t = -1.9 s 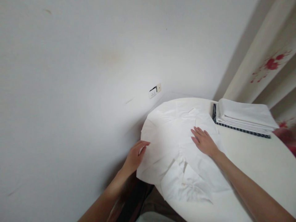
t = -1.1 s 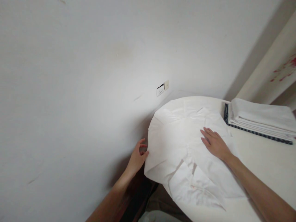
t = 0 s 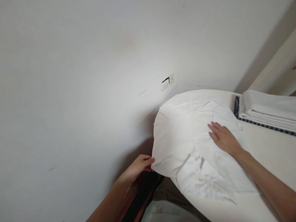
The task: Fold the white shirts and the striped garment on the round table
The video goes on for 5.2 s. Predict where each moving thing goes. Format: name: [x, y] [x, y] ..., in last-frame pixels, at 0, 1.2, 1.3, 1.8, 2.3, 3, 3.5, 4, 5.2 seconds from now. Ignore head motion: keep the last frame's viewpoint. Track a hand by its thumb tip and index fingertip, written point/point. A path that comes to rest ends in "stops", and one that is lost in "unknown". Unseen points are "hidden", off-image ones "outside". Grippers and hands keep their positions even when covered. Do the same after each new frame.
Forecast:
white shirt: [197, 143] [191, 141] [192, 140] [195, 141] stops
left hand: [156, 159]/[156, 165] [161, 161]/[153, 143] [160, 161]/[154, 147] [153, 164]/[152, 162] [154, 166]/[155, 167] [152, 164]/[150, 164] [155, 163]/[157, 164] [155, 164]/[154, 170] [151, 162]/[153, 171]
right hand: [211, 133]/[208, 126] [251, 124]/[242, 121] [241, 127]/[233, 122] [215, 140]/[212, 128] [215, 140]/[212, 128] unknown

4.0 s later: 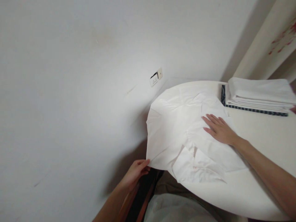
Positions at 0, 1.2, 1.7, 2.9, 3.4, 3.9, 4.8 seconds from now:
left hand: [150, 160]/[151, 166] [146, 159]/[150, 167] [172, 120]/[174, 113] [190, 118]/[192, 109] [191, 118]/[192, 108] [191, 118]/[193, 110] [188, 116]/[190, 109]
right hand: [206, 129]/[204, 117] [206, 129]/[203, 117] [205, 127]/[202, 117] [211, 97]/[212, 98] [210, 100]/[212, 99] unknown

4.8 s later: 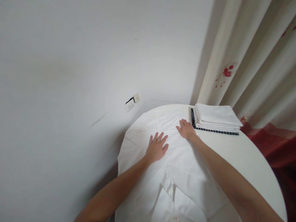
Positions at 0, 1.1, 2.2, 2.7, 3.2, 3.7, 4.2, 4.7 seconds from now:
white shirt: [169, 164] [169, 164] [164, 160] [162, 161] [162, 159] [163, 161] [161, 157] [161, 158]
left hand: [166, 145]/[168, 136] [161, 187]/[167, 171] [151, 202]/[152, 194] [148, 216]/[149, 195] outside outside/[149, 217] [178, 207]/[175, 184] [175, 203]/[179, 186]
right hand: [177, 127]/[180, 121] [198, 185]/[188, 170] [187, 183]/[187, 183] [210, 197]/[205, 189] [218, 188]/[223, 197] [218, 186]/[220, 186] [234, 185]/[230, 181] [185, 203]/[177, 181]

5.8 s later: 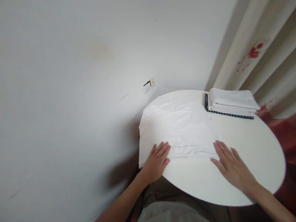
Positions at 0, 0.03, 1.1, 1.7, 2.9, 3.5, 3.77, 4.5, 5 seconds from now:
left hand: [168, 159]/[172, 148] [164, 158]/[168, 147] [144, 161]/[145, 165] [143, 163]/[146, 163] [173, 156]/[177, 145] [183, 160]/[185, 145] [173, 157]/[181, 146] [142, 163]/[151, 159] [141, 164]/[150, 159]
right hand: [214, 161]/[216, 144] [214, 161]/[216, 144] [172, 162]/[167, 154] [149, 162]/[153, 161] [182, 153]/[178, 139] [208, 155]/[205, 140] [219, 157]/[216, 141] [228, 158]/[215, 154] [229, 155]/[217, 151]

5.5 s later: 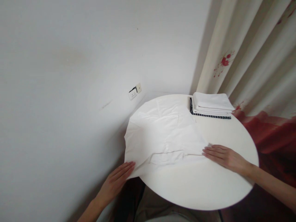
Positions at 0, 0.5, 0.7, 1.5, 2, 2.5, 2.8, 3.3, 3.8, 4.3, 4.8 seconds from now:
white shirt: [161, 137] [164, 143] [165, 148] [164, 137] [164, 133] [165, 132] [165, 131] [164, 130] [164, 128] [163, 128] [164, 131]
left hand: [127, 178]/[135, 168] [122, 188]/[131, 181] [120, 191]/[129, 185] [131, 138]/[129, 146] [134, 129]/[134, 132] [134, 126]/[135, 128] [135, 127]/[135, 129] [144, 126]/[144, 121] [167, 136]/[169, 128] [153, 135]/[152, 126] [143, 141]/[143, 132]
right hand: [216, 158]/[205, 155] [221, 167]/[211, 164] [228, 175]/[216, 173] [199, 132]/[204, 137] [192, 124]/[194, 128] [191, 121]/[191, 124] [190, 120]/[190, 122] [189, 121]/[189, 123] [178, 123]/[175, 119] [181, 128]/[182, 120] [188, 128]/[191, 121]

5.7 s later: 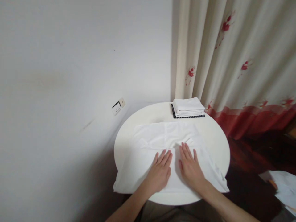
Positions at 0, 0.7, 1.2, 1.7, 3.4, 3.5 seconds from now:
white shirt: [167, 157] [167, 159] [167, 159] [167, 159] [165, 139] [165, 141]
left hand: [168, 169]/[172, 155] [138, 158]/[138, 147] [164, 168]/[166, 155] [134, 171]/[137, 156] [132, 128]/[131, 131] [135, 129]/[134, 133]
right hand: [184, 160]/[180, 147] [201, 162]/[204, 150] [182, 163]/[183, 150] [210, 167]/[208, 154] [195, 119]/[196, 120] [191, 121]/[192, 122]

